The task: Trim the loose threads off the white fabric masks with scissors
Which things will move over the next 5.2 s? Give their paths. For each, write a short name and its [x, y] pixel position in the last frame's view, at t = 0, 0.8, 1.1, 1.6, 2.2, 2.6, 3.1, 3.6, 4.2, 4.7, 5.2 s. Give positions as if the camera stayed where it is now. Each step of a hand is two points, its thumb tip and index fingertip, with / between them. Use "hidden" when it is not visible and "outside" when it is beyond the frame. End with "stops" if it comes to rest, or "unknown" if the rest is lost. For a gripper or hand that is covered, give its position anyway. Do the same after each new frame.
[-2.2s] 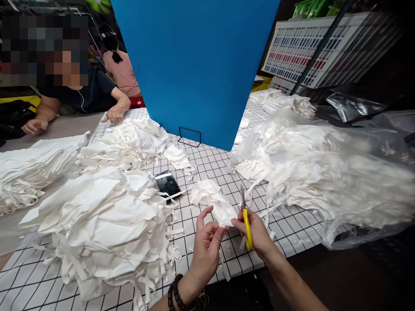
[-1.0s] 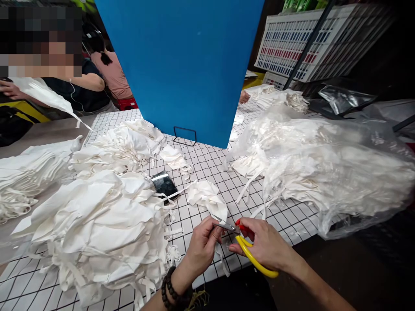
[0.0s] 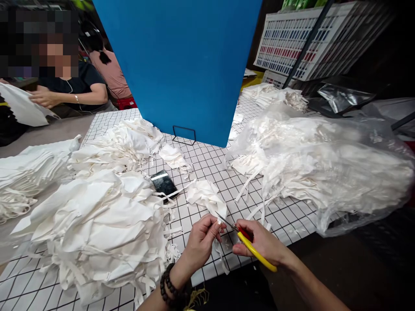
yellow and red scissors: [244, 238] [245, 241] [246, 241] [242, 241] [243, 234] [246, 213] [269, 190] [250, 213] [215, 209] [222, 213] [228, 219]
white fabric mask: [207, 198] [208, 199] [208, 199] [209, 198] [208, 198] [209, 201] [223, 200] [222, 220] [205, 230] [205, 232] [205, 236]
left hand: [220, 223]/[223, 231] [222, 225]/[224, 234] [222, 225]/[224, 237] [221, 225]/[225, 234] [218, 222]/[222, 229] [228, 236]/[233, 230] [220, 217]/[214, 212] [198, 215]/[194, 218] [196, 224]/[210, 234] [199, 224]/[202, 226] [203, 225]/[205, 231]
right hand: [231, 251]/[246, 241] [234, 253]/[243, 240] [234, 256]/[244, 242] [230, 251]/[243, 242] [230, 237]/[242, 241] [231, 214]/[237, 215] [248, 192]/[257, 192] [242, 214]/[244, 209] [208, 210]/[209, 204] [212, 214]/[216, 208] [215, 229]/[224, 221]

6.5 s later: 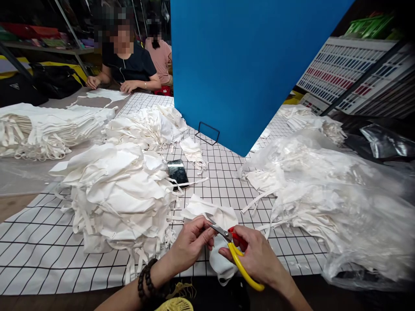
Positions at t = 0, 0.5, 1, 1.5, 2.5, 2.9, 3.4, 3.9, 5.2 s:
yellow and red scissors: [234, 246] [235, 246] [282, 218] [257, 184] [251, 195] [270, 180] [277, 182] [306, 142] [248, 247]
white fabric mask: [215, 226] [217, 228] [220, 234] [128, 159] stops
white fabric mask: hidden hidden hidden hidden [221, 205] [232, 205] [234, 206] [274, 207] [225, 213]
left hand: [215, 229]/[216, 236] [215, 228]/[213, 236] [206, 216]/[207, 217] [129, 161]/[116, 152] [201, 202]/[204, 207] [211, 219]/[208, 214] [203, 219]/[203, 220] [286, 273]/[288, 288] [225, 229]/[229, 235]
right hand: [221, 252]/[240, 248] [225, 252]/[243, 251] [273, 215]/[277, 216] [256, 187]/[257, 185] [242, 193]/[246, 192] [257, 175]/[262, 180] [263, 178]/[269, 182] [275, 142]/[288, 136] [241, 253]/[249, 245]

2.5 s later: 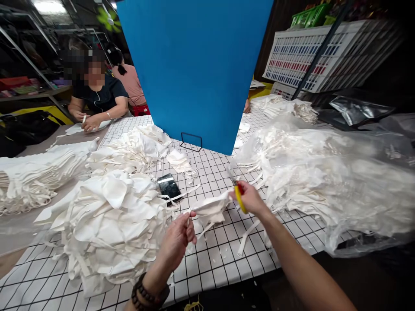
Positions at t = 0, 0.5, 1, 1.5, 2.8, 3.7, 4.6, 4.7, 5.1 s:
yellow and red scissors: [238, 192] [250, 173] [256, 174] [261, 135] [243, 245] [243, 250] [238, 235] [239, 235] [255, 200]
white fabric mask: [211, 210] [221, 207] [223, 207] [249, 201] [214, 217] [214, 218] [218, 233] [218, 232] [234, 221]
left hand: [191, 212]/[195, 216] [204, 227]/[203, 222] [197, 228]/[198, 229] [270, 261]/[278, 275] [217, 233]/[223, 237] [218, 239]/[224, 246] [199, 215]/[201, 217] [195, 211]/[193, 208] [186, 204]/[190, 208]
right hand: [229, 192]/[233, 191] [237, 172]/[245, 175] [242, 174]/[251, 175] [237, 141]/[247, 133] [238, 252]/[244, 242] [235, 257]/[244, 249] [227, 241]/[232, 236] [228, 242]/[232, 237] [249, 206]/[249, 197]

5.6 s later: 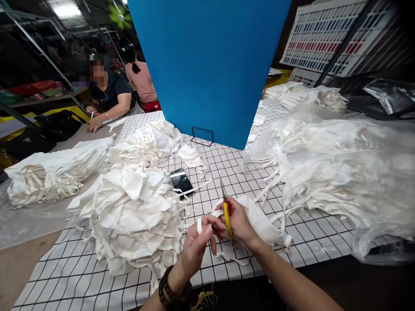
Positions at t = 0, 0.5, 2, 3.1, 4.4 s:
yellow and red scissors: [253, 203] [233, 209] [248, 209] [251, 242] [251, 245]
white fabric mask: [253, 223] [241, 227] [239, 230] [235, 222] [236, 221]
left hand: [210, 227]/[217, 252] [192, 220]/[183, 217] [219, 220]/[225, 229] [224, 230]/[229, 243] [225, 234]/[230, 244]

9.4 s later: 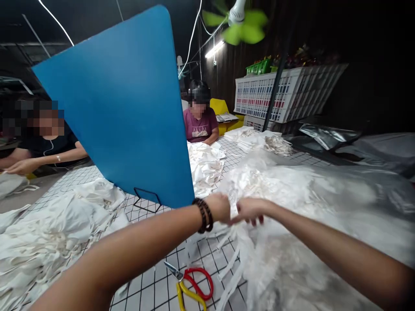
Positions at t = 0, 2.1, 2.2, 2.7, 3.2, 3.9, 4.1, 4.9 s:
clear plastic bag of masks: [318, 238] outside outside hidden hidden hidden hidden hidden
small bundle of white masks: hidden [243, 281] [239, 295] outside outside stops
left hand: [232, 223]/[226, 211] [221, 212]/[218, 202] [215, 218]/[212, 207] outside outside outside outside outside
right hand: [230, 205]/[231, 202] [225, 247]/[227, 236] [225, 257]/[226, 242] outside [154, 306]/[162, 284] [150, 291]/[152, 284] unknown

